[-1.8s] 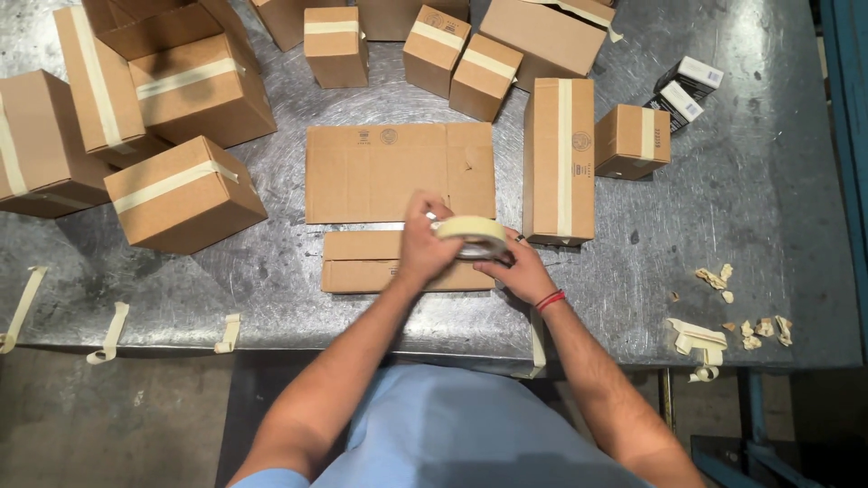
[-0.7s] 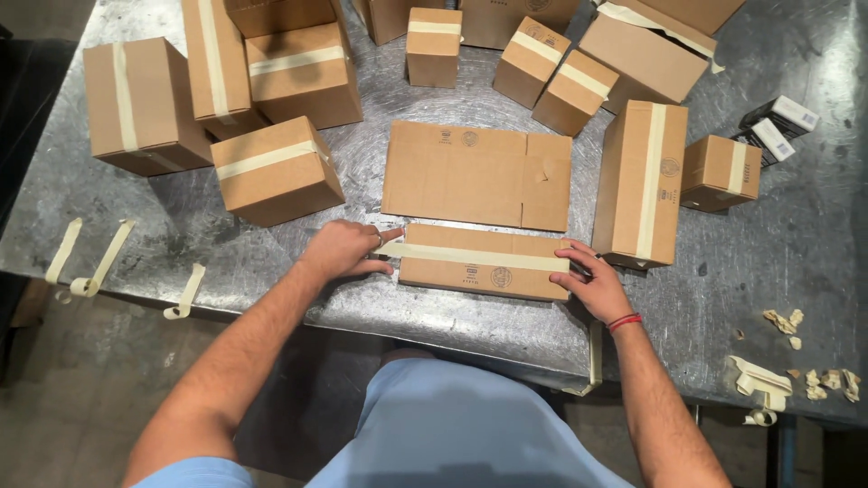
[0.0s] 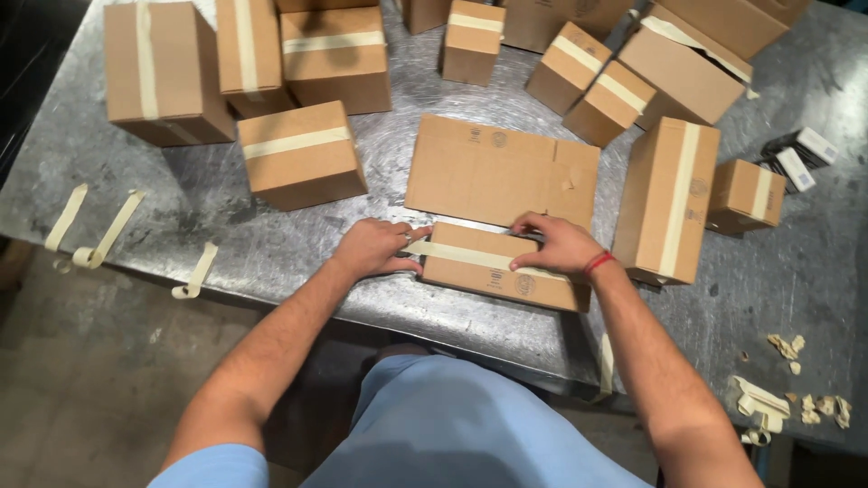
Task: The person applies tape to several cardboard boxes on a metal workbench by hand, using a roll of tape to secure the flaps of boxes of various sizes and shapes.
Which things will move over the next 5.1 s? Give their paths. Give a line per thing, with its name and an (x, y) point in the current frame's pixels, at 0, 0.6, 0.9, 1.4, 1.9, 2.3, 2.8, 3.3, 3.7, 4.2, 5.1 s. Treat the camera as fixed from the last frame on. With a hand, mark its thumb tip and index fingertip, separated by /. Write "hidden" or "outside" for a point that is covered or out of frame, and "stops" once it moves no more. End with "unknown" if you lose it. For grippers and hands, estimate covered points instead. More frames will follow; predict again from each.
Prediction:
roll of masking tape: hidden hidden hidden hidden (359, 218) (364, 236) stops
long cardboard box: (506, 268) (509, 262) (506, 260) (512, 258) (510, 259) (514, 261) (515, 263) (515, 262) (515, 265) (502, 122) (467, 97)
left hand: (421, 273)/(428, 230) (425, 274)/(409, 245) (420, 242)/(415, 240) (415, 242)/(417, 250) (397, 225)/(398, 219) (426, 234)/(411, 232) (428, 245)/(417, 235) (449, 268)/(430, 237) (448, 257)/(433, 241) (435, 191)/(405, 173) (452, 220)/(417, 173)
right hand: (507, 266)/(515, 233) (405, 253)/(408, 223) (409, 234)/(417, 229) (418, 242)/(428, 241) (416, 223)/(426, 243) (418, 222)/(427, 245) (431, 199)/(413, 208) (570, 268)/(600, 239) (594, 276)/(591, 263) (579, 133)/(594, 129) (552, 231)/(589, 217)

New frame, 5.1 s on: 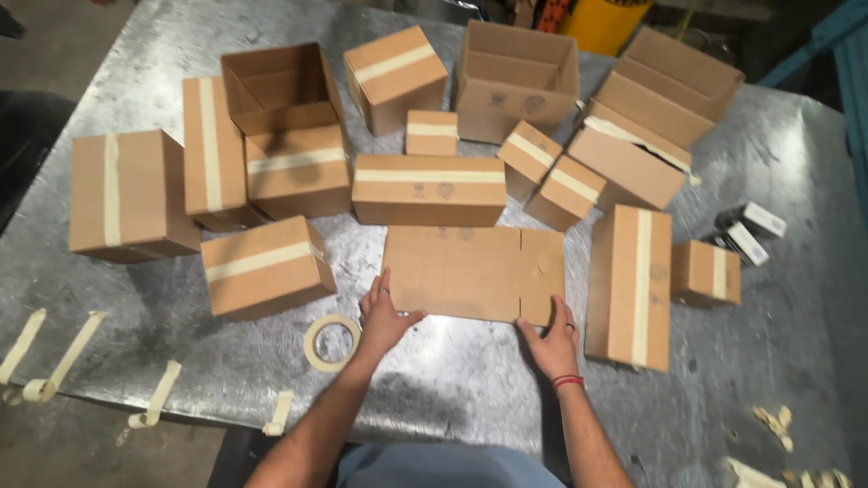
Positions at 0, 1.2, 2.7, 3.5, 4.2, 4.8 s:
roll of masking tape: (332, 342) (332, 342) (332, 342) (518, 340) (555, 329) (520, 334)
long folding cardboard box: (473, 274) (508, 349) (502, 357) (472, 353) stops
left hand: (425, 315)/(387, 268) (446, 385)/(418, 321) (431, 363)/(399, 318) (492, 324)/(490, 297) (561, 370)/(543, 307) (532, 328)/(533, 335)
right hand: (525, 318)/(560, 299) (595, 362)/(609, 352) (539, 395)/(564, 360) (520, 394)/(538, 360) (558, 356)/(564, 330) (568, 358)/(571, 322)

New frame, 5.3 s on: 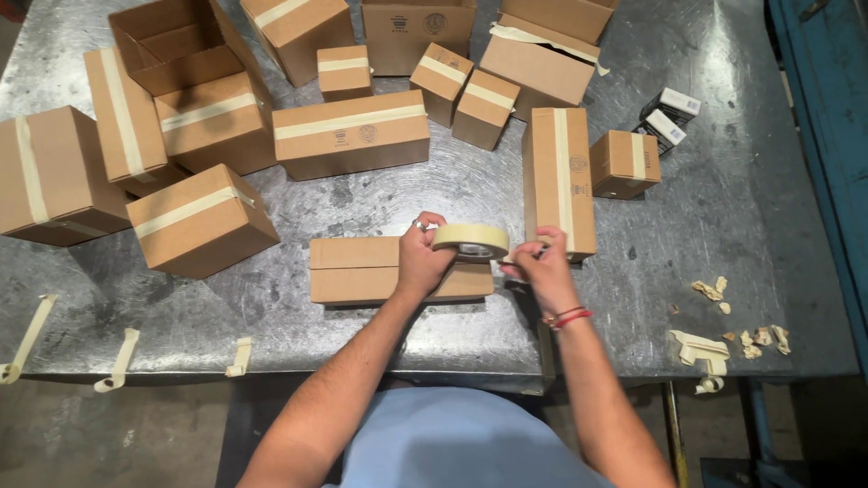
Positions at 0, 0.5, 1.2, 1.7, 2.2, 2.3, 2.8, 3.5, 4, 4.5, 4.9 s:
roll of masking tape: (471, 241) (478, 250) (469, 252) (277, 261) (285, 277) (286, 276) (286, 277) (286, 276) (286, 275) (277, 270) (277, 270)
long folding cardboard box: (400, 270) (400, 270) (401, 270) (404, 271) (404, 270) (404, 269) (399, 269) (389, 269) (390, 269) (391, 272) (397, 293)
left hand: (457, 239)/(442, 228) (463, 249)/(450, 244) (452, 240)/(444, 233) (293, 273)/(294, 246) (310, 305)/(287, 273) (312, 303)/(298, 264) (312, 299)/(299, 262) (312, 297)/(299, 263) (312, 304)/(297, 276) (294, 275)/(302, 266) (300, 269)/(311, 267)
right hand: (517, 256)/(540, 233) (488, 263)/(511, 246) (464, 278)/(466, 243) (468, 274)/(468, 247) (471, 275)/(471, 245) (472, 274)/(471, 244) (463, 263)/(460, 243) (330, 281)/(323, 232) (292, 277)/(298, 247) (287, 264)/(304, 259) (296, 269)/(316, 271)

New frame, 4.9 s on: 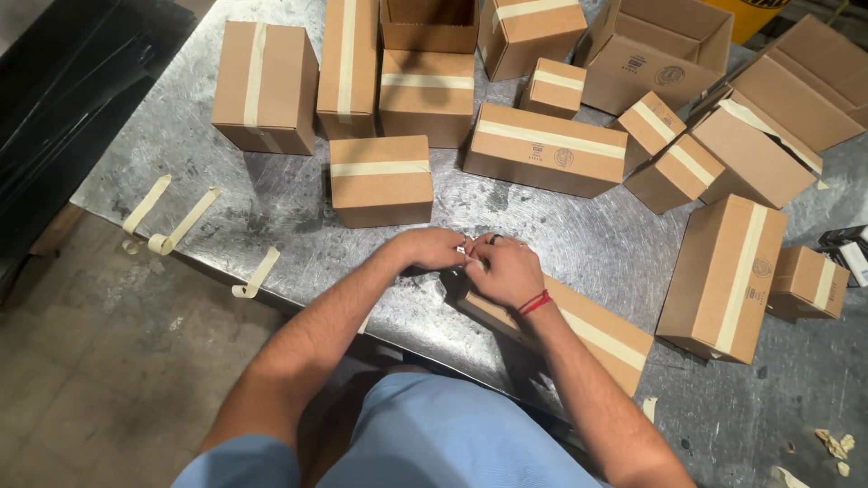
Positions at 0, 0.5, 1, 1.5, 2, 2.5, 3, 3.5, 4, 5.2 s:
roll of masking tape: (440, 252) (431, 250) (422, 247) stops
long folding cardboard box: (557, 324) (556, 319) (557, 324) (555, 323) (558, 330) (554, 319) (592, 310) (581, 310) (580, 298) (592, 310)
small black and white carton: (850, 264) (850, 264) (850, 264) (850, 264) (850, 264) (850, 264) (850, 264) (850, 264) (850, 264) (558, 296)
left hand: (467, 261)/(468, 260) (460, 257)/(460, 254) (445, 285)/(459, 249) (480, 264)/(462, 247) (482, 261)/(472, 252) (472, 252)/(470, 247) (484, 251)/(497, 250) (516, 268)/(507, 267) (512, 265)/(499, 253) (518, 272)/(509, 261)
right hand: (467, 261)/(479, 269) (469, 261)/(474, 265) (464, 286)/(476, 269) (451, 303)/(474, 265) (470, 320)/(514, 249) (573, 302)/(613, 262) (729, 379)/(667, 355) (683, 352)/(662, 340) outside (578, 314)/(575, 296)

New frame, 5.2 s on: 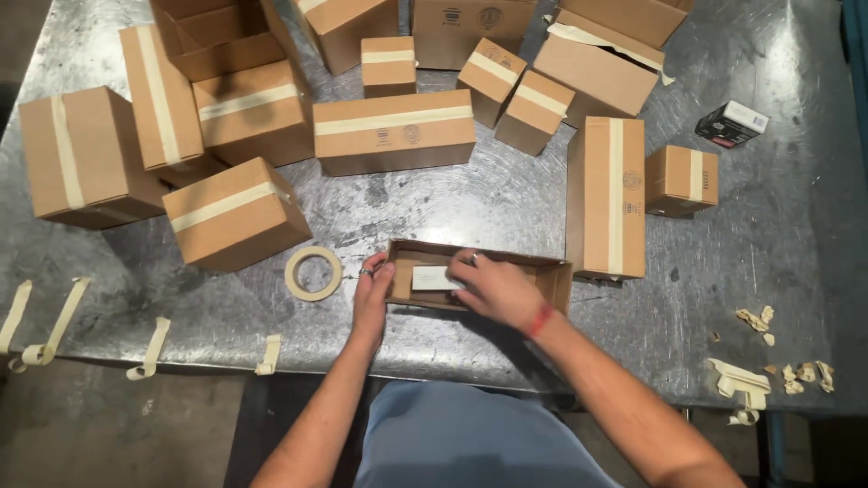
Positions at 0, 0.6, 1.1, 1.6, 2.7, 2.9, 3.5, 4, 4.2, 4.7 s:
small black and white carton: (732, 123) (732, 123) (731, 113) (757, 111) (492, 288) (492, 288) (492, 288) hidden hidden hidden
right hand: (458, 290)/(452, 272) (565, 254)/(551, 232) (732, 130)/(767, 97) (755, 135)/(777, 112) (534, 299)/(533, 281) (535, 328)/(574, 290) (530, 290)/(575, 264) (506, 325)/(520, 282) (504, 320)/(522, 281) (509, 313)/(524, 275)

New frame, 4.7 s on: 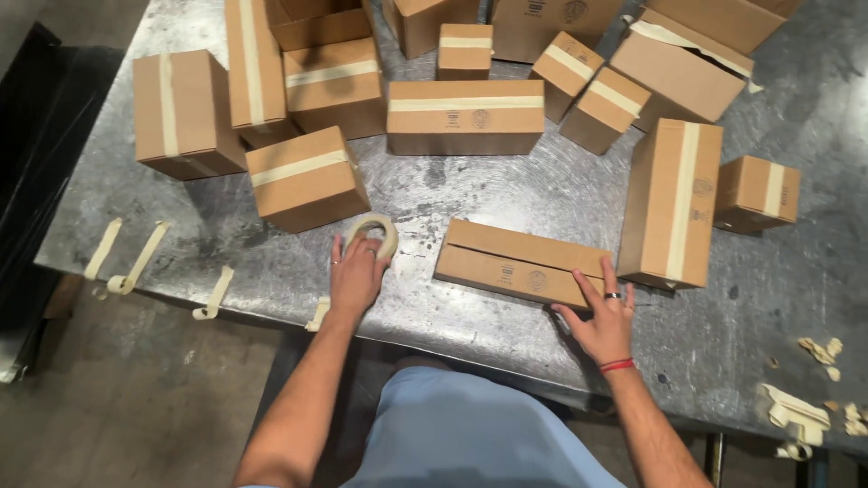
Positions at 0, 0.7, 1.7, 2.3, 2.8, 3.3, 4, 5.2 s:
roll of masking tape: (372, 239) (546, 264) (543, 249) (564, 257) (565, 262) (565, 260) (567, 266) (383, 245)
long folding cardboard box: (522, 264) (489, 264) stops
left hand: (390, 264)/(382, 252) (548, 238)/(548, 248) (555, 243)/(556, 251) (555, 260)/(545, 250) (558, 268)/(543, 255) (559, 268)/(542, 255) (558, 268)/(544, 254) (404, 273)/(408, 227)
right hand: (553, 307)/(574, 271) (567, 278)/(589, 246) (586, 261)/(575, 253) (590, 277)/(589, 272) (580, 278)/(577, 272) (574, 288)/(600, 267) (549, 288)/(586, 240) (571, 269)/(561, 256)

